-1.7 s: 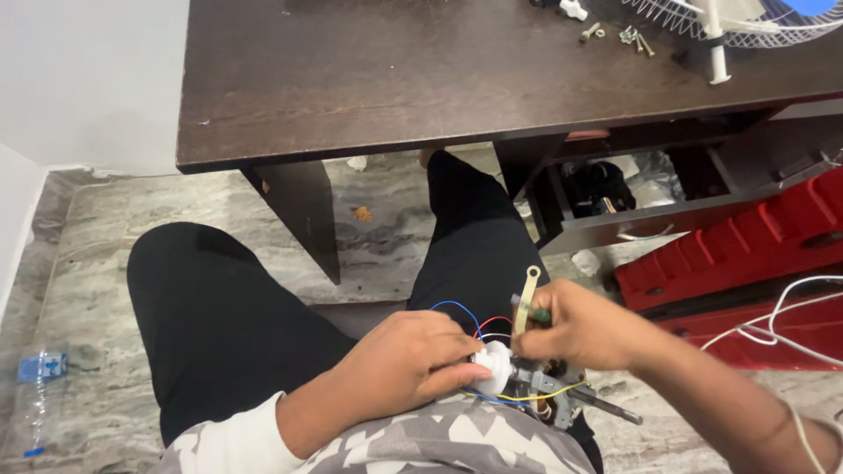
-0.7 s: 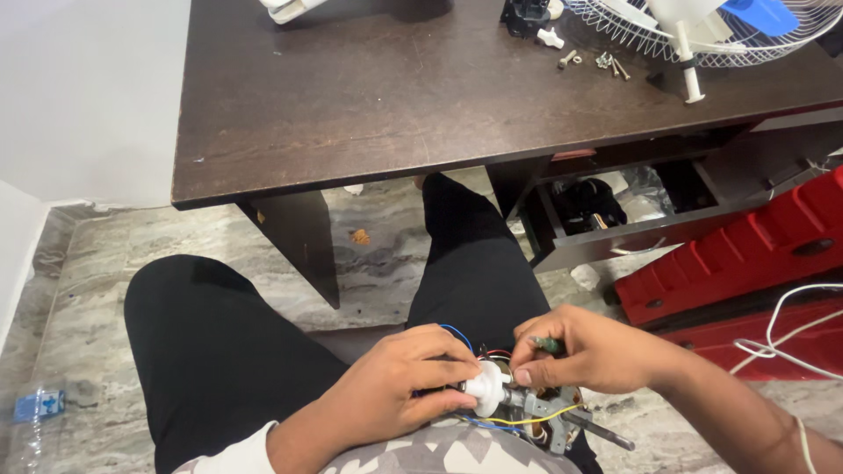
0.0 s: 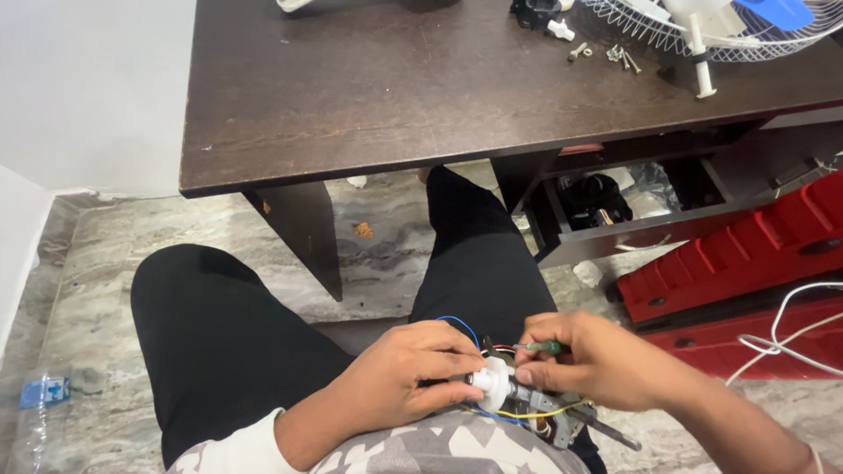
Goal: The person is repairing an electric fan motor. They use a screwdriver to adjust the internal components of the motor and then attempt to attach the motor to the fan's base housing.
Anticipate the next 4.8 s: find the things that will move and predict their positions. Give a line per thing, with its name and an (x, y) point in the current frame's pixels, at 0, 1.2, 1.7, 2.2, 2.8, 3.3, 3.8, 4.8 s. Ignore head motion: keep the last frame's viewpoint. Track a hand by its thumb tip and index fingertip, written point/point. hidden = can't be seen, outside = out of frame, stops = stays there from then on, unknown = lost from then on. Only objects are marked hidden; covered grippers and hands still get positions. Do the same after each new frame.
green-handled screwdriver: (536, 348) hidden hidden (573, 348) (588, 348) hidden hidden (655, 96)
flat brass link arm: (489, 348) hidden hidden (505, 353) (519, 300) (597, 64) (544, 77) (524, 68)
left hand: (477, 401)/(486, 371) (495, 376)/(505, 371) (509, 354)/(510, 342) (504, 348)/(502, 345) (507, 303)/(515, 301) (567, 74)/(571, 77) (532, 79)/(487, 39) (493, 441)/(497, 357)
right hand: (520, 380)/(525, 373) (536, 385)/(535, 377) (523, 357)/(521, 353) (520, 353)/(510, 327) (545, 327)/(538, 315) (540, 308)/(538, 305) (541, 307)/(540, 307) (622, 93)/(634, 87)

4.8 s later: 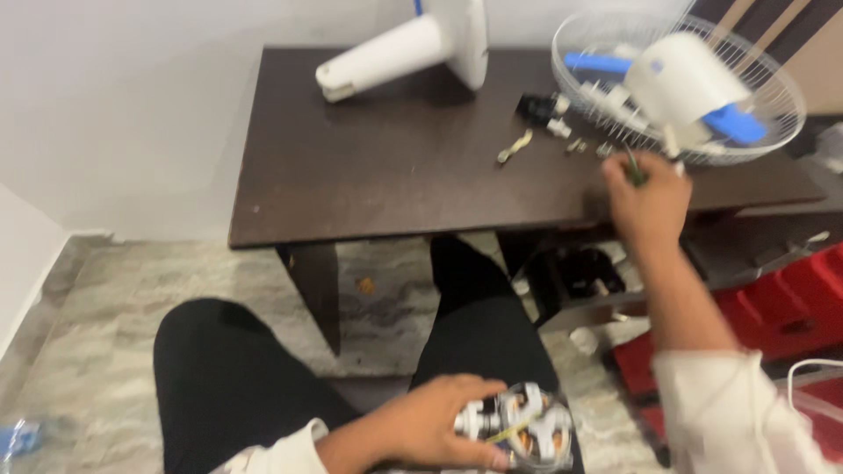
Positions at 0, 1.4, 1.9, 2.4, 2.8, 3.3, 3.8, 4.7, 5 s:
grey metal fan motor with wires: (529, 425) (486, 354) (500, 356) (504, 360) (496, 370) (477, 225) (410, 127) (411, 150) (413, 153)
green-handled screwdriver: (634, 167) (537, 413) hidden hidden hidden (552, 308) (465, 171) (457, 175) (458, 172)
left hand: (493, 468)/(497, 390) (450, 344)/(462, 360) (466, 354)/(470, 373) (474, 362)/(481, 376) (470, 388)/(480, 392) (430, 263)/(452, 246) (364, 134)/(395, 155) (398, 168)/(398, 158) (409, 180)/(385, 145)
right hand: (606, 163)/(617, 159) (508, 388)/(530, 345) (503, 357)/(521, 322) (513, 354)/(536, 323) (517, 391)/(541, 356) (501, 279)/(555, 208) (440, 161)/(446, 137) (442, 178)/(444, 164) (446, 180)/(446, 161)

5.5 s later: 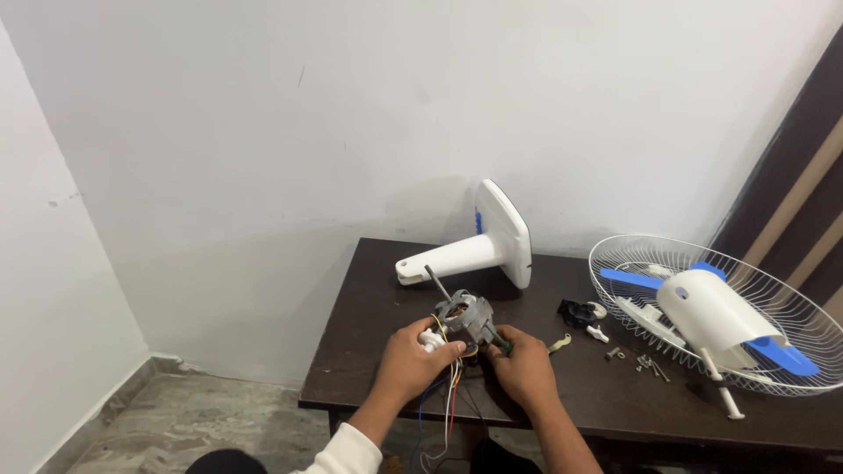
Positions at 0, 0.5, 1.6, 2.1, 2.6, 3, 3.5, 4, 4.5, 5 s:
grey metal fan motor with wires: (465, 320) (447, 310) (457, 312) (457, 310) (457, 310) (458, 310) (457, 309) (458, 309) (458, 312) (459, 317)
green-handled screwdriver: (499, 341) (499, 339) (500, 320) (503, 329) (500, 329) (505, 329) (502, 328) (503, 328) (506, 332) (494, 336)
left hand: (459, 344)/(442, 327) (449, 348)/(420, 310) (457, 326)/(441, 284) (462, 327)/(434, 283) (446, 308)/(438, 284) (447, 309)/(440, 282) (447, 308)/(441, 281) (450, 314)/(448, 284) (449, 319)/(457, 286) (455, 321)/(461, 285)
right hand: (488, 345)/(491, 330) (491, 342)/(492, 323) (516, 316)/(509, 338) (513, 327)/(505, 324) (514, 324)/(503, 329) (520, 324)/(509, 331) (523, 325)/(510, 331) (519, 319)/(507, 330) (504, 332)/(504, 337) (506, 335)/(505, 347)

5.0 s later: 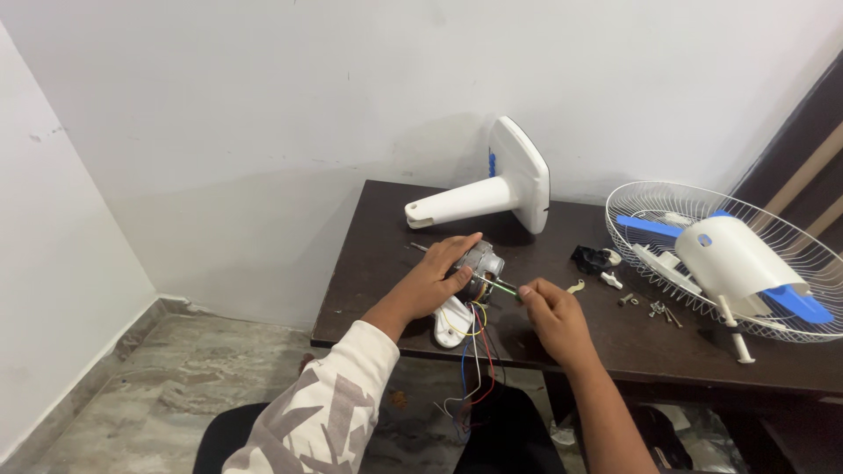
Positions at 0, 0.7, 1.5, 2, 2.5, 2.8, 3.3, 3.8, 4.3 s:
green-handled screwdriver: (510, 290) (528, 293) (526, 298) (517, 293) (521, 294) (520, 295) (532, 292) stops
left hand: (472, 272)/(479, 236) (475, 273)/(481, 237) (476, 274)/(462, 224) (481, 291)/(449, 259) stops
right hand: (523, 288)/(521, 300) (527, 294)/(524, 295) (532, 289)/(520, 296) (525, 290)/(518, 298) (527, 289)/(521, 299) (529, 289)/(517, 298) (537, 286)/(526, 288) stops

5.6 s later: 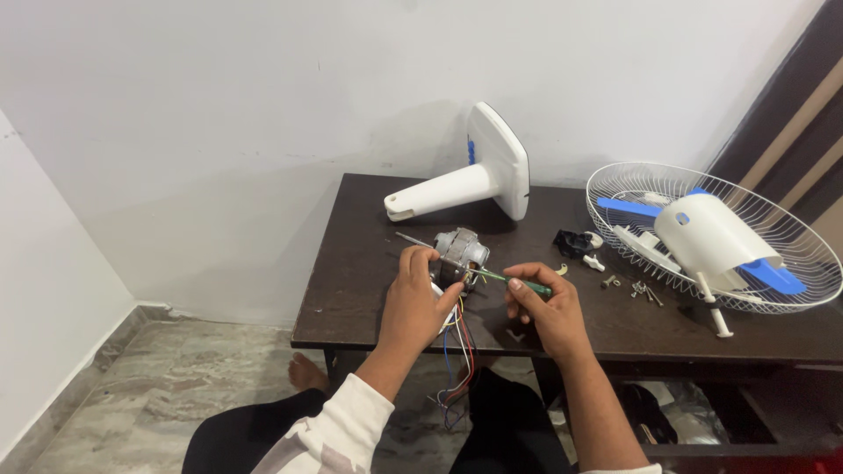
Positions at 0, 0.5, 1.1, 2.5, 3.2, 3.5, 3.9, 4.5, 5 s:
right hand: (513, 282)/(507, 275) (511, 285)/(507, 276) (511, 272)/(503, 276) (505, 270)/(505, 270) (515, 266)/(493, 279) (494, 278)/(498, 281) (507, 270)/(485, 280) (507, 272)/(494, 278) (494, 280)/(493, 278)

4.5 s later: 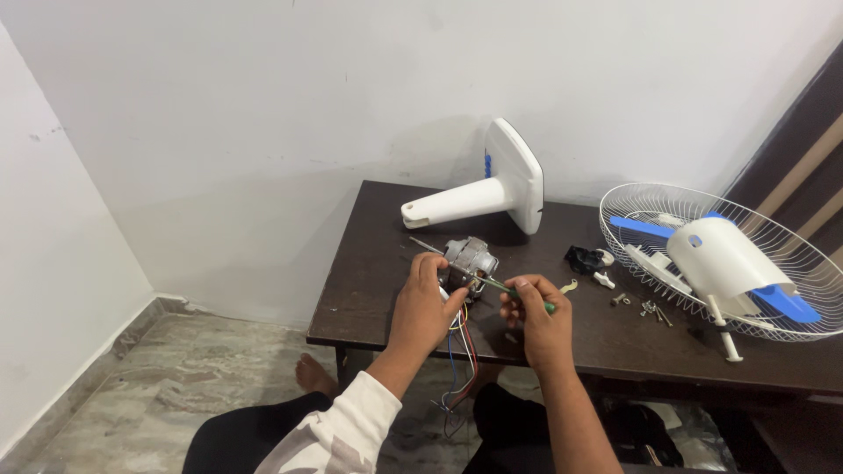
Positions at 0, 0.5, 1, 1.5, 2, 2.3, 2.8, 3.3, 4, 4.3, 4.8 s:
right hand: (522, 282)/(509, 286) (510, 288)/(509, 287) (504, 285)/(490, 285) (514, 290)/(505, 285) (514, 291)/(509, 286) (514, 291)/(509, 286) (514, 293)/(508, 292) (508, 296)/(502, 294) (512, 292)/(503, 302) (510, 301)/(500, 299) (516, 293)/(502, 293)

